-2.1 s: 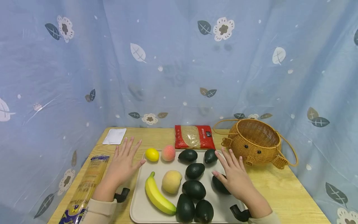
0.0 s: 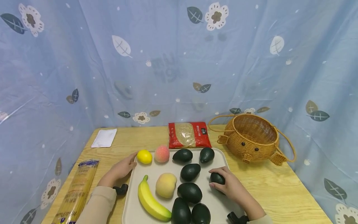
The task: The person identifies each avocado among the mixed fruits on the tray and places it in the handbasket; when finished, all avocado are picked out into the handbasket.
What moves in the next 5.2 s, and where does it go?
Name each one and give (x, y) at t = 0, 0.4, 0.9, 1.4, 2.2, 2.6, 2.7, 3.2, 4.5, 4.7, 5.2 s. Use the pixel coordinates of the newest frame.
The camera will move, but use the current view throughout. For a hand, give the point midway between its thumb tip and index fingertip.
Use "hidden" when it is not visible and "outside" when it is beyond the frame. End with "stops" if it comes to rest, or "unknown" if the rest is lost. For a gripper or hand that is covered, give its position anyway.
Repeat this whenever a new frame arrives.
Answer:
dark green avocado: (218, 182) (221, 171) (240, 136) (253, 126) (238, 131) (250, 146) stops
dark green avocado: (206, 156) (206, 156) (206, 156) (206, 156) (206, 156) (206, 156) (206, 156) (207, 157) (215, 146) (223, 137) (248, 127)
right hand: (211, 180) (216, 170) (236, 130) (253, 119) (252, 122) (234, 127) (228, 132) (208, 148) (210, 148) (219, 138) (244, 124)

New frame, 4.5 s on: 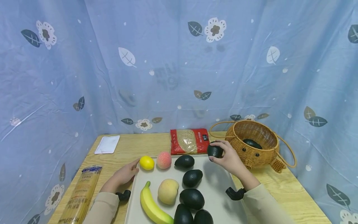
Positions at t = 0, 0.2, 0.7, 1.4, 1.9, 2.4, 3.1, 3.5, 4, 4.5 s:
dark green avocado: (215, 151) (223, 142) (248, 132) (255, 142) (258, 143) stops
dark green avocado: (192, 198) (192, 198) (192, 198) (192, 198) (192, 198) (192, 198) (192, 198) (191, 195) (196, 191) (197, 192)
right hand: (211, 152) (220, 142) (244, 129) (249, 129) (234, 131) (215, 158) (193, 205) (191, 207) (195, 196) (194, 194)

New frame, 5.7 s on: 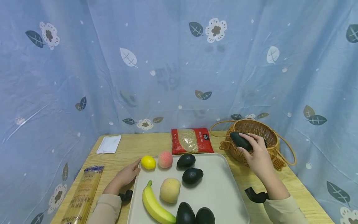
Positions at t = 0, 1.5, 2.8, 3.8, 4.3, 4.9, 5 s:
dark green avocado: (205, 217) (205, 217) (203, 218) (214, 194) (235, 152) (252, 131) (253, 129)
right hand: (242, 142) (254, 133) (196, 222) (207, 196) (230, 151) (250, 127) (251, 125)

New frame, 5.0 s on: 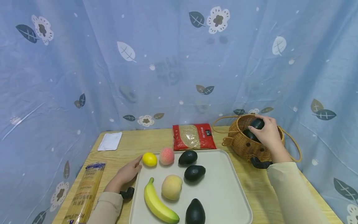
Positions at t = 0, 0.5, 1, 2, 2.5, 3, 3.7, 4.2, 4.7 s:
dark green avocado: (195, 212) (195, 212) (195, 212) (195, 212) (195, 212) (195, 213) (209, 198) (224, 164) (243, 139)
right hand: (255, 122) (256, 122) (248, 121) (211, 177) (191, 206) (186, 218) (199, 201) (220, 165) (241, 138)

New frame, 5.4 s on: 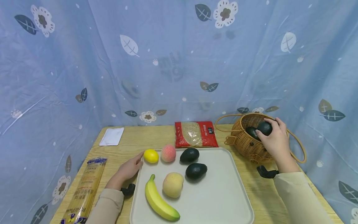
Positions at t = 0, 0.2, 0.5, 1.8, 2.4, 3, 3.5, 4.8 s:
dark green avocado: (196, 170) (196, 170) (196, 170) (194, 174) (196, 176) (222, 147) (252, 126) hidden
right hand: (265, 125) (265, 127) (253, 133) (191, 179) (192, 177) (218, 147) (249, 123) (226, 130)

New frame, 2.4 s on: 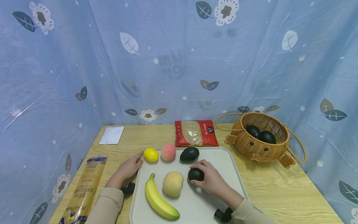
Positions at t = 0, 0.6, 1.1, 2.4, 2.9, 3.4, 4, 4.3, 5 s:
dark green avocado: (196, 175) (222, 147) (252, 125) hidden hidden hidden hidden hidden hidden
dark green avocado: (190, 154) (190, 154) (190, 154) (190, 154) (190, 154) (188, 155) (189, 157) (191, 156) (216, 136)
right hand: (192, 176) (218, 147) (250, 122) (226, 130) (197, 146) (184, 154) (185, 159) (186, 157) (212, 135)

